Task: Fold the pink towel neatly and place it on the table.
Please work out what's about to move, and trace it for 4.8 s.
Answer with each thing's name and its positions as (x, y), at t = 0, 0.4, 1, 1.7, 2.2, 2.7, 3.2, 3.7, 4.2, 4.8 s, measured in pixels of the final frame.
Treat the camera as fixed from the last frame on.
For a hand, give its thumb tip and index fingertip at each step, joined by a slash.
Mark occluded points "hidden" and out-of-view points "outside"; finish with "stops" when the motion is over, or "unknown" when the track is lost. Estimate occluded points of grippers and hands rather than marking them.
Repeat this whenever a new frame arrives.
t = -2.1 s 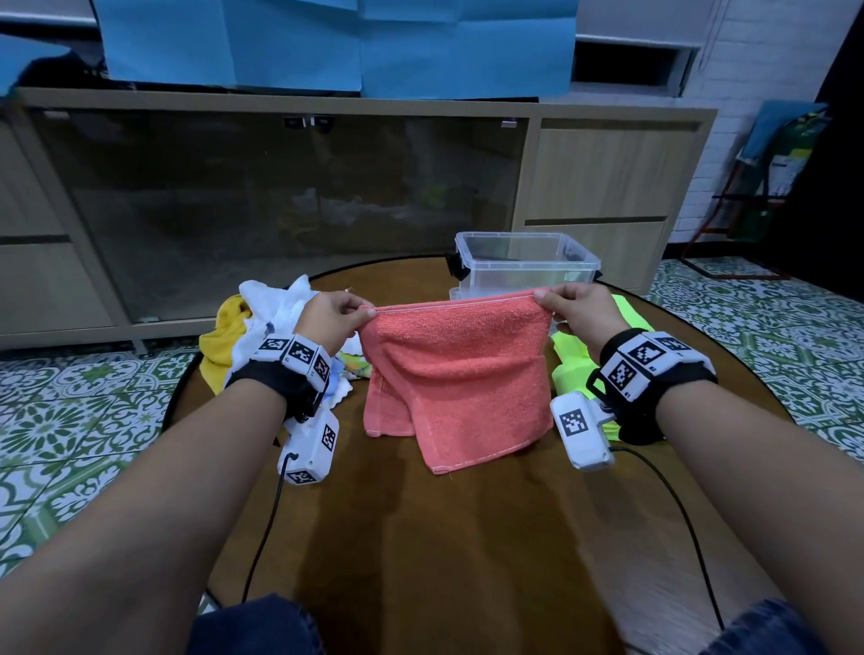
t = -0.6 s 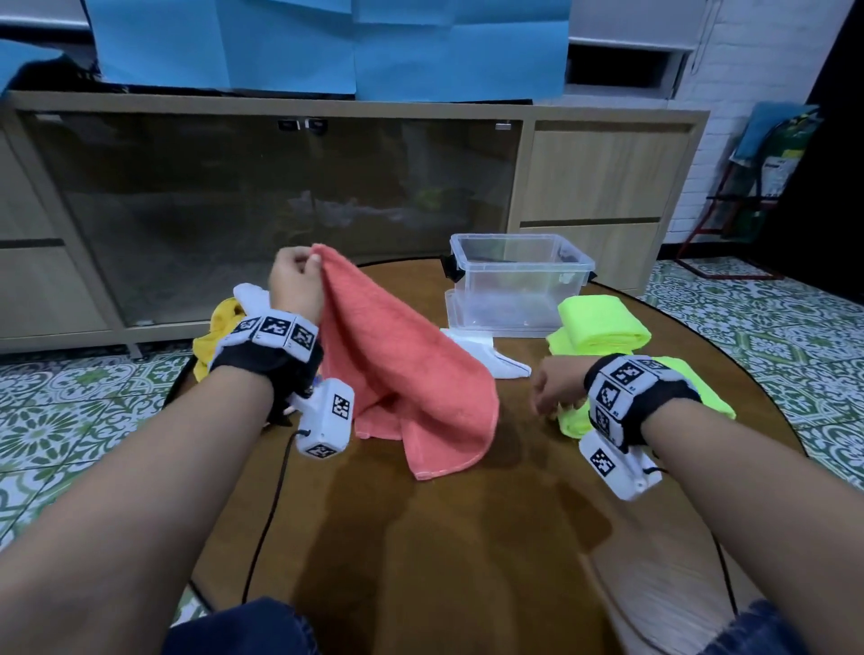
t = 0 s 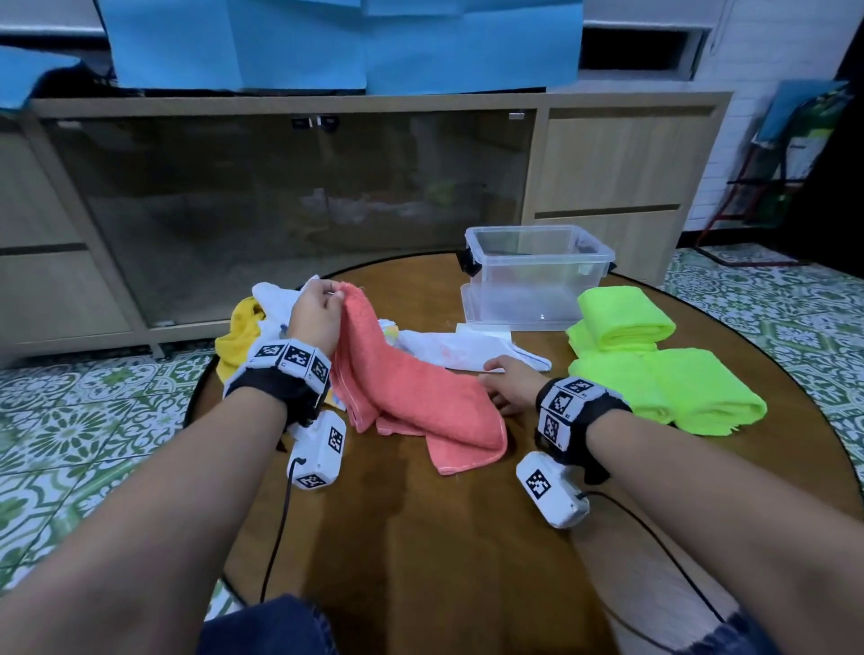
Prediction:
pink towel: (412, 389) (413, 388) (460, 321) (479, 324) (474, 298) (478, 445) (476, 449) (474, 448) (475, 449) (459, 329)
left hand: (336, 289)/(339, 288) (330, 293)/(337, 289) (322, 234)/(337, 230) (348, 239)/(359, 239) (347, 234)/(358, 232) (364, 434)/(354, 451) (390, 397)/(401, 378) (392, 389)/(386, 393) (399, 398)/(387, 409) (362, 291)/(368, 287)
right hand: (480, 381)/(477, 372) (484, 378)/(475, 367) (576, 251)/(572, 226) (605, 246)/(601, 244) (599, 224)/(588, 229) (582, 439)/(607, 457) (529, 418)/(532, 397) (546, 400)/(544, 393) (552, 405)/(555, 411) (564, 279)/(559, 281)

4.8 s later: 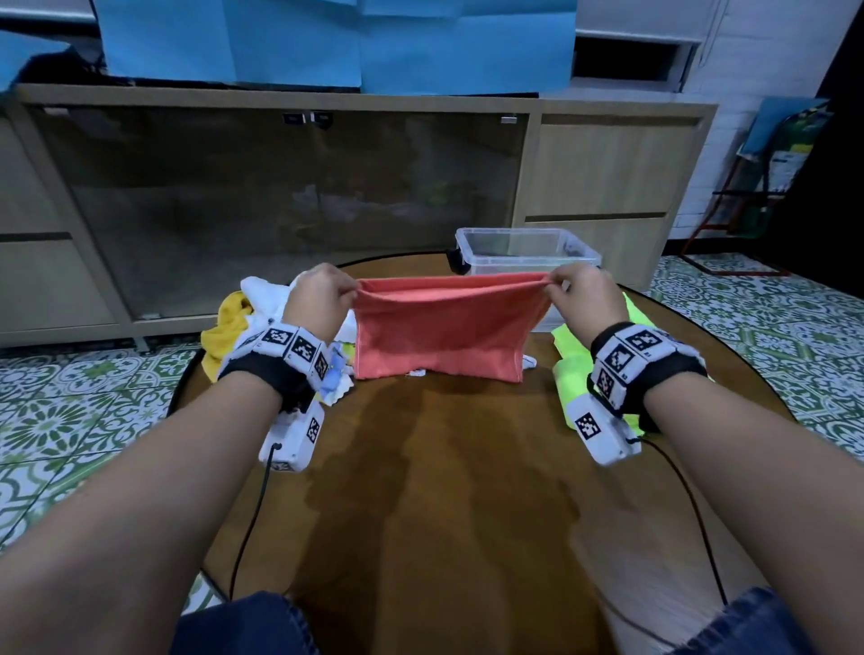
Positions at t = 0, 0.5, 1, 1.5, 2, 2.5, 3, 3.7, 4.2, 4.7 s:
pink towel: (445, 327) (445, 320) (461, 286) (452, 407) (444, 362) (461, 286) (461, 387) (449, 389) stops
left hand: (351, 287)/(357, 284) (354, 262)/(362, 258) (324, 190)/(339, 188) (366, 329)/(367, 327) (347, 280)/(354, 268) (340, 215)/(351, 207) (364, 298)/(366, 293) (351, 386)/(365, 388) (353, 382)/(361, 379) (364, 404)/(367, 396)
right hand: (549, 280)/(545, 283) (566, 277)/(556, 274) (603, 194)/(593, 194) (555, 334)/(551, 334) (560, 284)/(553, 281) (594, 222)/(593, 219) (565, 299)/(568, 299) (548, 397)/(545, 397) (554, 393)/(547, 396) (536, 414)/(540, 407)

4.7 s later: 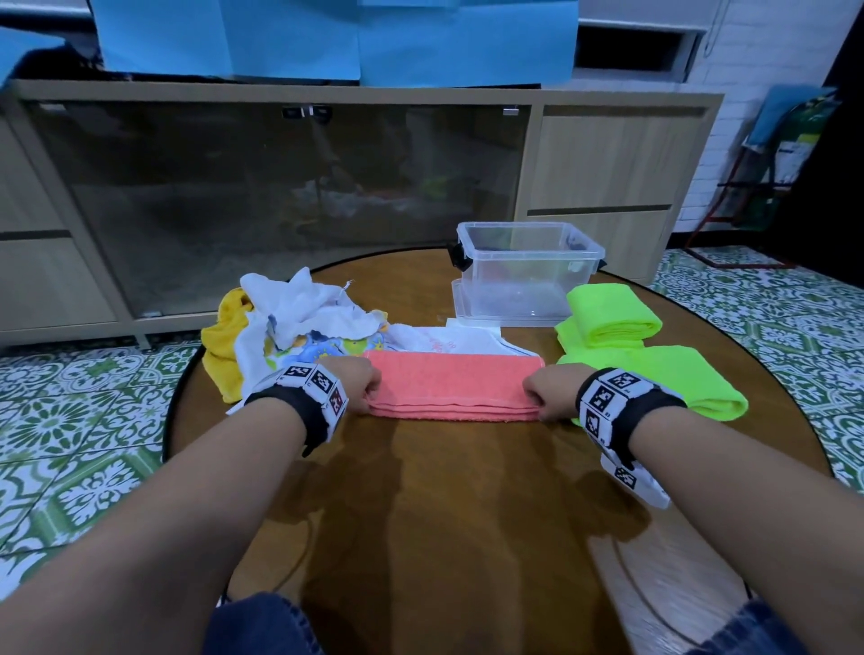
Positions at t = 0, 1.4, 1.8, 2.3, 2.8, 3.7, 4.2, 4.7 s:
pink towel: (452, 385) (447, 415) (444, 412) (444, 412) (442, 407) (445, 411) stops
left hand: (365, 401)/(369, 393) (399, 425)/(378, 386) (398, 425)/(378, 386) (385, 406)/(372, 376) (375, 393)/(360, 389) (353, 399)/(358, 362) (354, 407)/(351, 374) (364, 422)/(347, 404)
right hand: (539, 410)/(543, 403) (499, 418)/(515, 381) (419, 440)/(430, 400) (505, 407)/(513, 379) (407, 432)/(410, 394) (492, 422)/(511, 383) (464, 398)/(485, 368) (480, 408)/(502, 375)

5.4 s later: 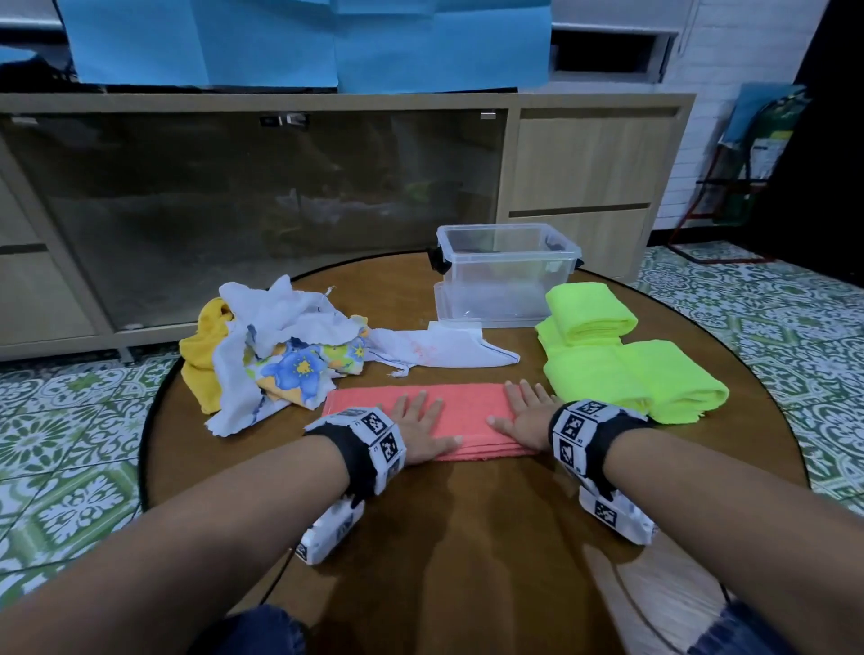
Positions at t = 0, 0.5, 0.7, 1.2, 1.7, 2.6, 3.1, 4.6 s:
pink towel: (443, 419) (439, 422) (435, 421) (424, 399) (425, 426) (425, 426) (425, 426) (440, 424)
left hand: (459, 438)/(437, 397) (371, 467)/(397, 413) (344, 459)/(395, 414) (344, 380)/(341, 394) (407, 403)/(406, 364) (389, 436)/(368, 394) (389, 437)/(370, 396) (345, 396)/(341, 388)
right hand: (486, 418)/(507, 382) (491, 453)/(490, 418) (506, 461)/(488, 413) (510, 389)/(504, 384) (483, 395)/(477, 352) (440, 421)/(453, 377) (458, 438)/(469, 396) (529, 386)/(530, 399)

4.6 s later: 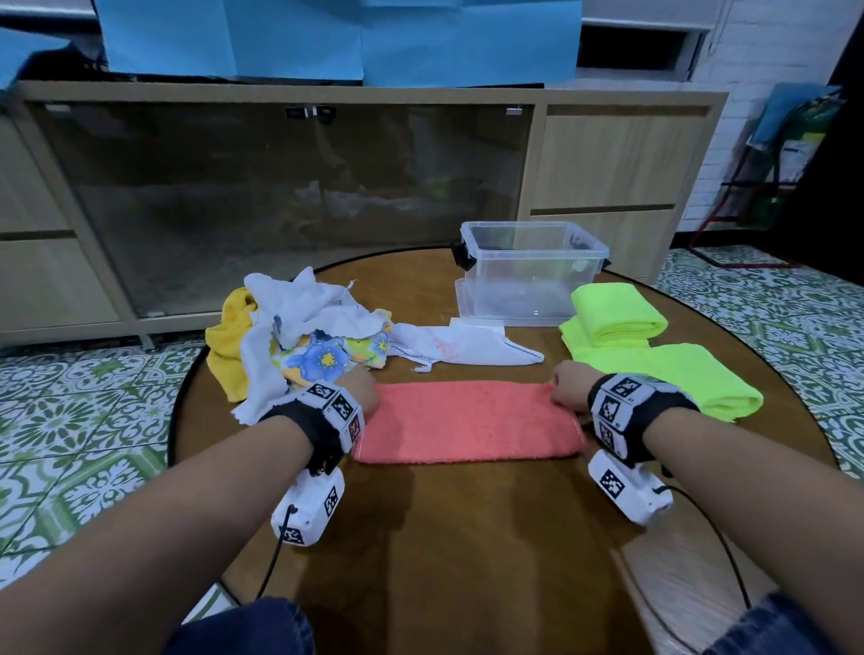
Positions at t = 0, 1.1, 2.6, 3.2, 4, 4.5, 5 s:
pink towel: (467, 421) (455, 417) (486, 421) stops
left hand: (369, 390)/(364, 381) (392, 394)/(371, 371) (465, 400)/(455, 360) (470, 427)/(461, 388) (484, 445)/(460, 390) (476, 442)/(467, 395) (452, 425)/(460, 400)
right hand: (555, 386)/(556, 399) (415, 436)/(420, 387) (497, 437)/(501, 388) (494, 434)/(501, 389) (489, 433)/(495, 390) (504, 419)/(511, 373) (498, 434)/(501, 394)

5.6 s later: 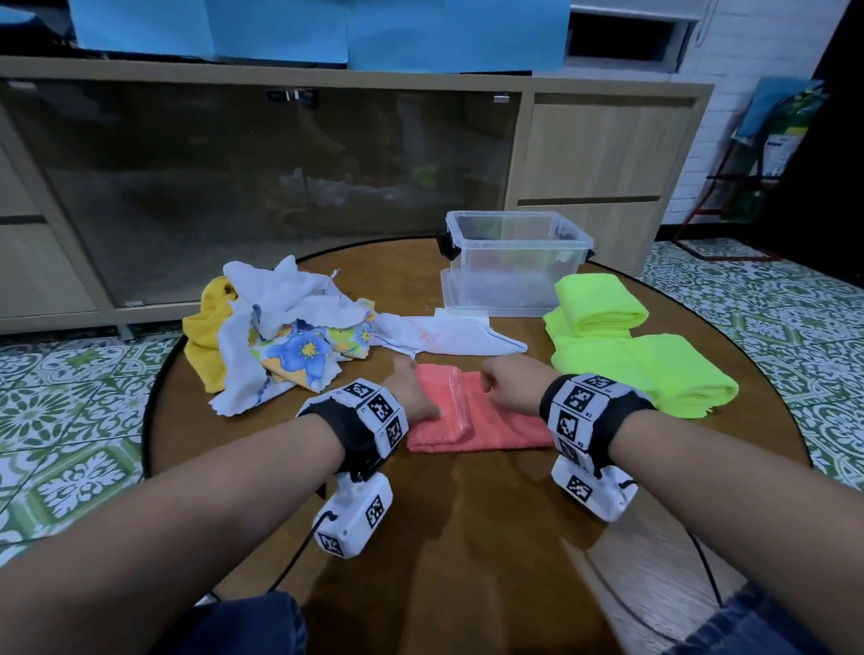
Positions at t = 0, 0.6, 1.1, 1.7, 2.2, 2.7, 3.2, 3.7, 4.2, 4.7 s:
pink towel: (477, 412) (480, 418) (459, 399) (470, 383) (459, 412) (459, 417) (444, 426) (462, 416) (474, 427) (464, 426)
left hand: (438, 415)/(411, 366) (432, 381)/(427, 341) (421, 420)/(426, 399) (441, 378)/(430, 371) (438, 378)/(422, 384) (430, 385)/(421, 373) (423, 392)/(431, 378) (423, 392)/(434, 395) (465, 439)/(449, 384) (448, 452)/(453, 397)
right hand: (495, 386)/(488, 388) (441, 415)/(457, 408) (483, 431)/(479, 402) (504, 369)/(509, 368) (476, 418)/(497, 440) (476, 385)/(502, 405) (475, 426)/(492, 424) (504, 386)/(515, 384) (481, 412)/(482, 400) (475, 431)/(465, 393)

